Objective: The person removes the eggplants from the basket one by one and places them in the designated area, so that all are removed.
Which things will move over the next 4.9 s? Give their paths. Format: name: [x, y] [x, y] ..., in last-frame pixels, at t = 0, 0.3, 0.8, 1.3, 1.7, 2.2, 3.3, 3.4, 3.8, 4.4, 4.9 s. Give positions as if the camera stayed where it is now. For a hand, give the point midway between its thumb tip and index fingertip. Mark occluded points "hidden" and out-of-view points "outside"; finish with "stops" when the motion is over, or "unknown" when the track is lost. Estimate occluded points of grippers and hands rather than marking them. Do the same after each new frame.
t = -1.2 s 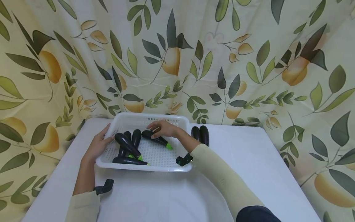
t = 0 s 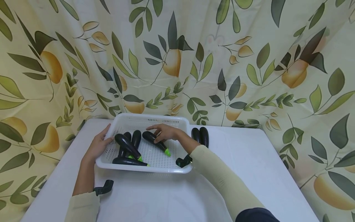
dark purple eggplant: [155, 141] [155, 138] [153, 135] [154, 132] [159, 132] [167, 133] [188, 130] [190, 130] [199, 132] [211, 135] [214, 139]
right hand: [157, 136] [156, 133] [156, 129] [157, 124] [161, 125] [170, 125] [192, 120] [195, 120] [205, 122] [218, 126] [222, 131]

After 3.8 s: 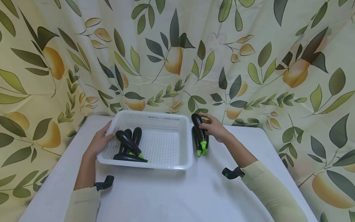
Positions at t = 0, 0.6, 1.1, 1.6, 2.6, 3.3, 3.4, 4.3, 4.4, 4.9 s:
dark purple eggplant: [200, 129] [211, 132] [215, 136] stops
right hand: [206, 120] [218, 124] [222, 129] [222, 131] [221, 130] [221, 125] [220, 124] [200, 121] [198, 122] [190, 119]

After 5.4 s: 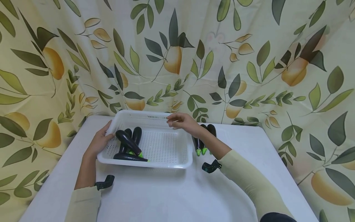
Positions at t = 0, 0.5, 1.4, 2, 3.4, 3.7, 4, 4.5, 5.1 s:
dark purple eggplant: [129, 142] [129, 142] [129, 142] [129, 142] [133, 137] [138, 137] [143, 135] [148, 134] [157, 132]
right hand: [175, 121] [166, 119] [146, 125] [140, 128] [138, 131] [142, 126] [148, 124] [154, 124] [162, 122]

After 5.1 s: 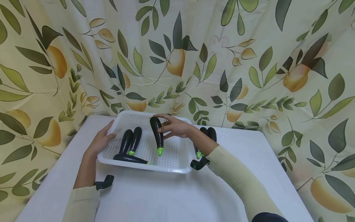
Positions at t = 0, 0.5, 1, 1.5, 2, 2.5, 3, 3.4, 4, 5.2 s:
dark purple eggplant: [158, 134] [164, 134] [171, 132] [180, 129] [187, 131] [195, 132] [206, 134] [216, 134] [221, 136] [221, 141]
right hand: [163, 123] [169, 123] [177, 121] [187, 118] [193, 119] [203, 121] [214, 122] [224, 123] [230, 128] [229, 133]

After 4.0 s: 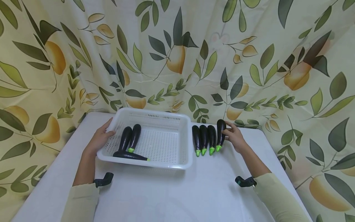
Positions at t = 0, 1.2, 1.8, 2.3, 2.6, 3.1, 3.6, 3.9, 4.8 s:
right hand: [230, 126] [229, 131] [228, 131] [229, 126] [227, 124] [218, 124] [211, 125] [205, 123] [184, 121]

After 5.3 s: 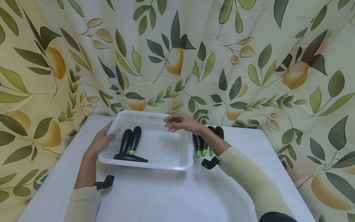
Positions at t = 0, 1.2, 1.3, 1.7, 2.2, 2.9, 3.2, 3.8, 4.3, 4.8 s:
dark purple eggplant: [130, 158] [130, 158] [130, 158] [130, 158] [130, 158] [130, 158] [131, 158] [135, 158] [145, 159] [148, 160]
right hand: [173, 124] [157, 127] [155, 128] [150, 133] [143, 141] [142, 150] [143, 153] [144, 155] [146, 155] [147, 157]

